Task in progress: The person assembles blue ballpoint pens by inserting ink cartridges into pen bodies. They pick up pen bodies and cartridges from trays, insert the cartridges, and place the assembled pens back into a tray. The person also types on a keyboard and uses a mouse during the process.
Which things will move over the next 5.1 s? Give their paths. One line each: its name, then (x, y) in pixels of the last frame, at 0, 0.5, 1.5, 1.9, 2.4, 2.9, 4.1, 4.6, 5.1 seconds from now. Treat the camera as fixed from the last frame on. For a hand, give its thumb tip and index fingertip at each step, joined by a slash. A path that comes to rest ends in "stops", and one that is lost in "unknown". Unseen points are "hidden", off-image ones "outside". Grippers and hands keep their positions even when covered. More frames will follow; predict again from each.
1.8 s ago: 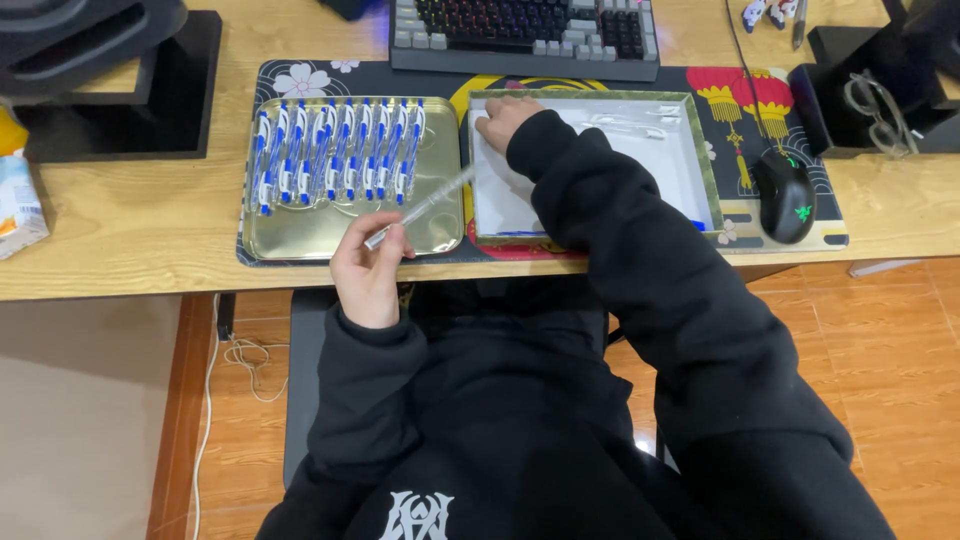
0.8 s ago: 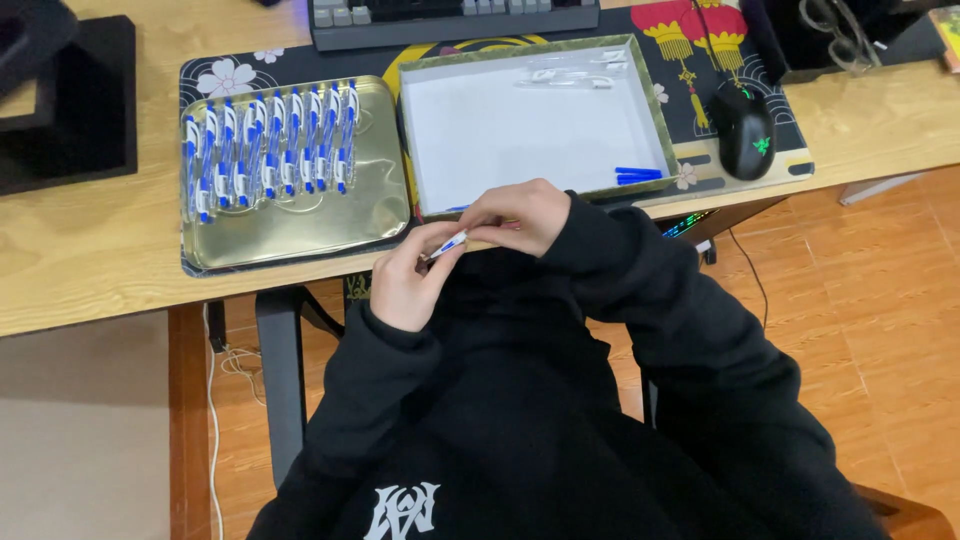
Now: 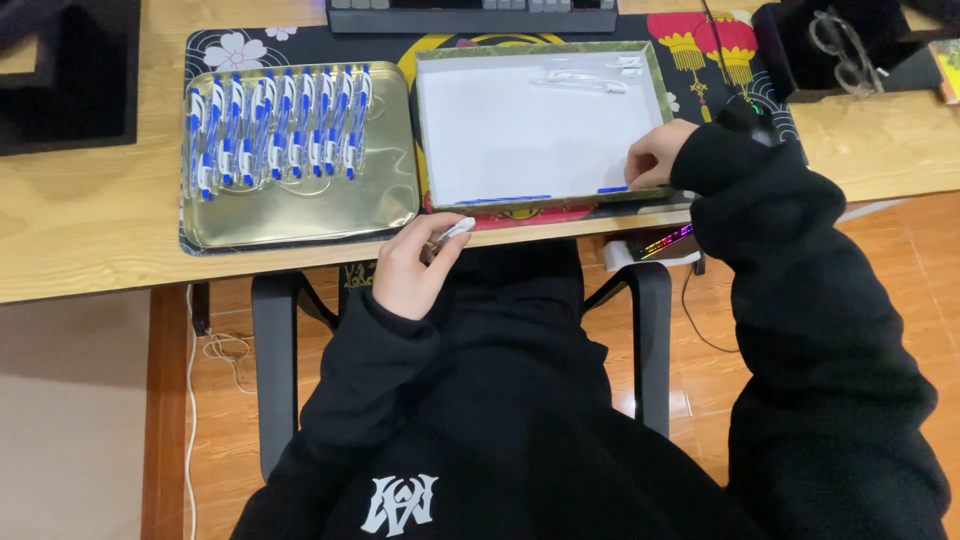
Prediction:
clear pen barrel with white clip: (450, 233) (449, 234) (440, 234) (438, 234) (415, 222) (420, 240) (462, 247) stops
thin blue ink cartridge: hidden hidden (470, 199) (470, 197) (467, 177) (468, 215) hidden hidden hidden
blue pen plunger: hidden hidden hidden hidden hidden hidden hidden (631, 177) (623, 138)
left hand: (468, 235)/(464, 219) (464, 234)/(461, 218) (455, 235)/(454, 220) (456, 234)/(453, 217) (430, 221)/(439, 198) (453, 230)/(446, 224) (486, 248)/(477, 238) stops
right hand: (629, 190)/(633, 182) (622, 178)/(631, 161) (480, 207)/(481, 192) (474, 198)/(481, 191) (485, 168)/(482, 165) (495, 189)/(491, 195) (621, 163)/(635, 157) (625, 166)/(630, 164) (617, 144)/(612, 133)

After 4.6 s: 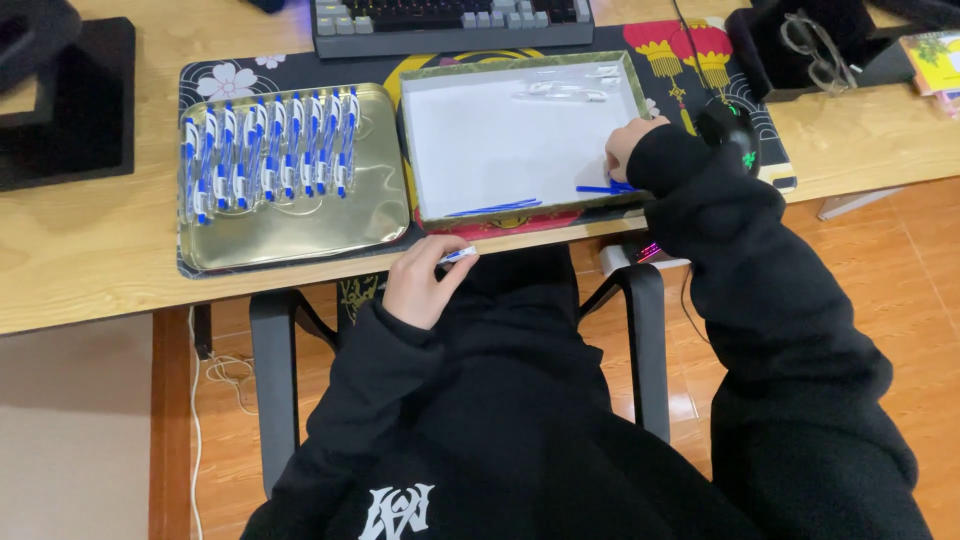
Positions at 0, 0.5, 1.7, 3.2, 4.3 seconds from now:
clear pen barrel with white clip: (453, 256) (453, 256) (471, 265) (471, 266) (486, 254)
blue pen plunger: (618, 181) (605, 144) (513, 251) (495, 257) (514, 251)
left hand: (475, 257)/(470, 248) (475, 256)/(469, 245) (491, 263)/(489, 254) (489, 263)/(486, 249) (476, 262)/(478, 252)
right hand: (611, 171)/(616, 169) (600, 150)/(594, 140) (509, 253)/(502, 246) (503, 257)/(504, 247) (526, 249)/(497, 242)

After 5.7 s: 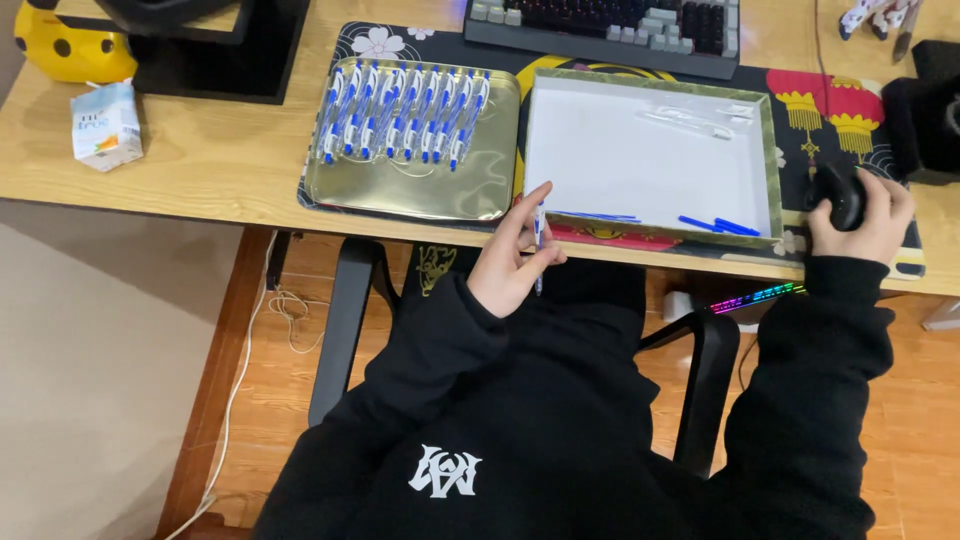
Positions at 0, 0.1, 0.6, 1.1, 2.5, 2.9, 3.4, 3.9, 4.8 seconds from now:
clear pen barrel with white clip: (538, 247) (537, 247) (548, 232) (517, 225) (452, 196) (489, 160) (496, 149) (490, 130) (484, 125)
left hand: (554, 244)/(546, 185) (555, 246)/(549, 191) (557, 245)/(539, 185) (532, 229)/(510, 169) (477, 191)/(472, 181) (489, 173)/(485, 158) (488, 168)/(483, 159) (498, 157)/(488, 155) (535, 163)/(528, 143)
right hand: (827, 203)/(857, 173) (831, 204)/(858, 175) (810, 208)/(833, 179) (826, 206)/(871, 170) (833, 207)/(866, 178) (830, 207)/(863, 177) (829, 208)/(866, 177) (828, 209)/(865, 179) (771, 158)/(768, 151)

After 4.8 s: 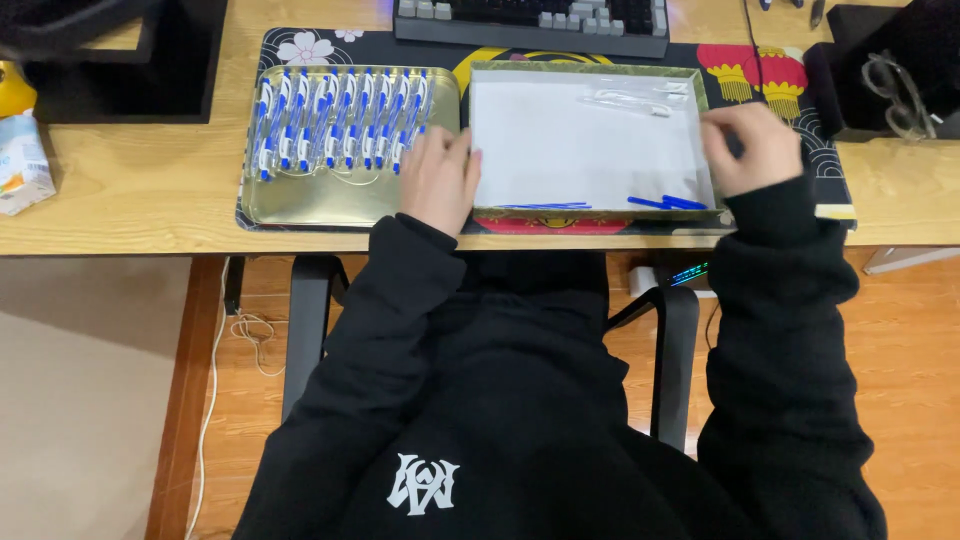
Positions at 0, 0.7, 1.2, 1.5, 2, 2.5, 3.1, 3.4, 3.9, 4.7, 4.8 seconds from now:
clear pen barrel with white clip: (627, 105) (627, 105) (625, 109) (563, 131) (444, 226) (452, 222) (533, 291) hidden hidden (585, 196) (574, 166)
left hand: (480, 158)/(470, 138) (531, 218)/(505, 215) (531, 221)/(505, 215) (532, 190)/(524, 160) (437, 198)/(457, 229) (443, 194)/(460, 230) (540, 296)/(525, 307) (551, 290)/(543, 301) (560, 289)/(564, 296) (555, 236)/(575, 225) (541, 203)/(565, 199)
right hand: (706, 130)/(702, 123) (638, 142)/(643, 131) (641, 126)/(651, 118) (591, 154)/(587, 143) (564, 198)/(562, 182) (497, 210)/(497, 196) (601, 164)/(598, 158) (633, 197)/(622, 192) (575, 202)/(589, 202) (609, 186)/(579, 185) (586, 183)/(555, 164)

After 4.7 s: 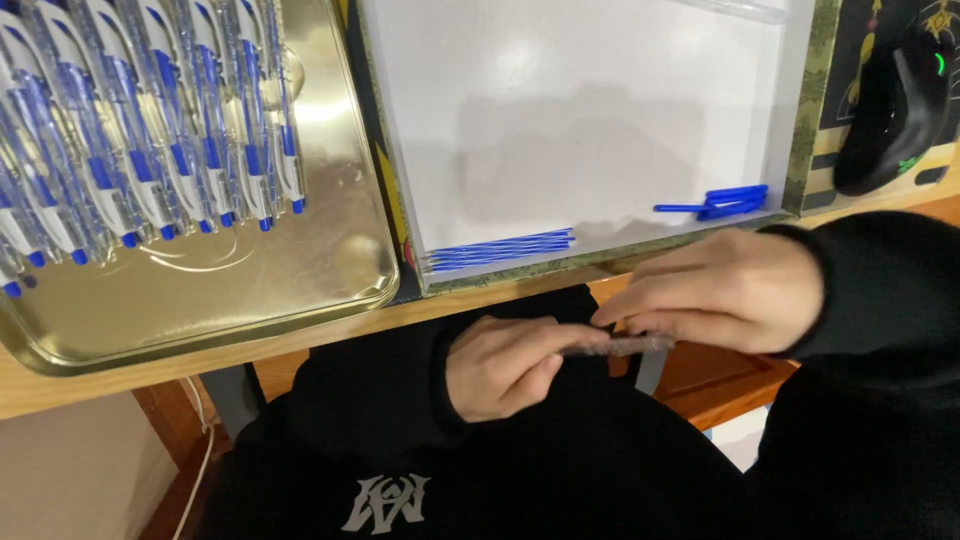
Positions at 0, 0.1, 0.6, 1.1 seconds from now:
clear pen barrel with white clip: (612, 345) (602, 329) (639, 156) (667, 24)
left hand: (556, 356)/(585, 328) (543, 357)/(576, 321) (588, 416)/(616, 411) (603, 450)/(620, 429)
right hand: (651, 326)/(601, 312) (621, 356)/(569, 316) (800, 9)/(801, 35) (696, 20)/outside

